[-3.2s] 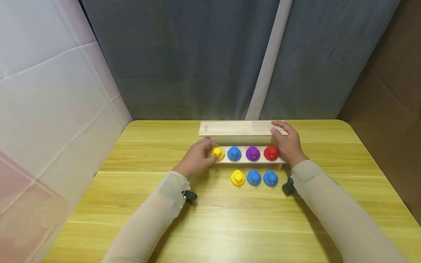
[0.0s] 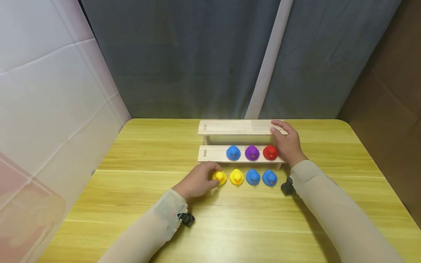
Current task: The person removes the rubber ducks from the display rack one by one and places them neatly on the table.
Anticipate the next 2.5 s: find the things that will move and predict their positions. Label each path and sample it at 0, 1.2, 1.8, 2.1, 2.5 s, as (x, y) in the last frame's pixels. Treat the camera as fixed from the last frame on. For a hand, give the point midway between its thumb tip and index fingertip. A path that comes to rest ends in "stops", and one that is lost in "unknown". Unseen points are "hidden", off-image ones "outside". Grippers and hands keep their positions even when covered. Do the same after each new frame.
left hand: (212, 177) (213, 168) (218, 160) (219, 157) (222, 154)

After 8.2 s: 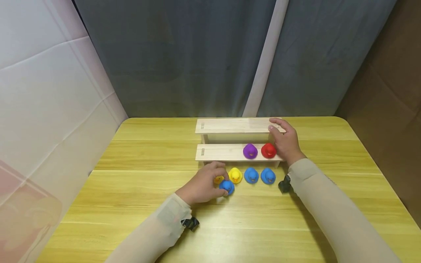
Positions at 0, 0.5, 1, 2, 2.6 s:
left hand: (219, 187) (218, 189) (220, 184) (232, 157) (241, 150)

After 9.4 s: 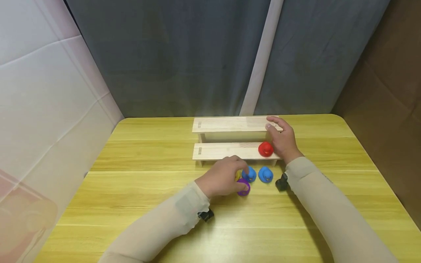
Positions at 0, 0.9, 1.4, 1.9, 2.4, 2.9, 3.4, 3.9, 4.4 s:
red rubber duck: (266, 149) (266, 149) (266, 149) (266, 149) (266, 149) (267, 150) (267, 152) (264, 159) (264, 167)
left hand: (238, 180) (250, 155) (255, 152) (258, 149) (258, 149) (259, 151) (259, 153) (256, 160) (255, 169)

